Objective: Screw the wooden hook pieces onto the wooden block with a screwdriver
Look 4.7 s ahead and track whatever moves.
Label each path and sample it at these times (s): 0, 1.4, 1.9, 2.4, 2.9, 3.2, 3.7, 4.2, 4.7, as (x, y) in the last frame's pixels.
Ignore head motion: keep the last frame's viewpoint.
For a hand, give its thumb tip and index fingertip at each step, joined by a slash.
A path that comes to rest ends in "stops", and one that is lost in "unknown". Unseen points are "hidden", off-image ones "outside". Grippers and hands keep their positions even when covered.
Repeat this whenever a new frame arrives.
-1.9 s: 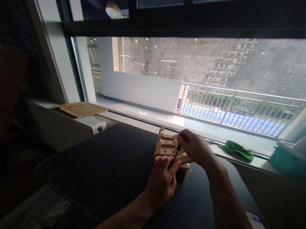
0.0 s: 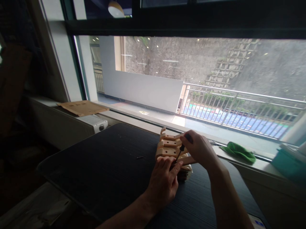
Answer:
small black-handled screwdriver: (182, 148) (181, 146) (181, 148) (162, 190) (163, 192) (161, 197) (157, 200) (155, 203) (156, 203)
wooden block with hook pieces: (173, 154) (173, 157) (172, 158) (153, 193) (148, 202) (148, 202) (153, 195) stops
left hand: (174, 176)/(184, 163) (165, 172)/(162, 155) (160, 170)/(160, 165) (135, 204)/(135, 202) outside/(127, 205) (128, 225)/(132, 210) (129, 220)/(138, 201) (129, 220)/(140, 199) (130, 220)/(138, 201)
right hand: (182, 137)/(183, 140) (180, 138)/(182, 140) (179, 139)/(181, 141) (162, 172)/(168, 174) (162, 174)/(168, 175) (161, 177)/(167, 179) (159, 189)/(164, 189) (158, 191)/(158, 189) (159, 194)/(161, 193)

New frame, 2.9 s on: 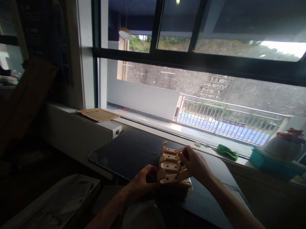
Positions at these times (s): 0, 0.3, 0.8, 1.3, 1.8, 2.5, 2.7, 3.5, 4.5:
left hand: (160, 186)/(159, 175) (164, 180)/(163, 176) stops

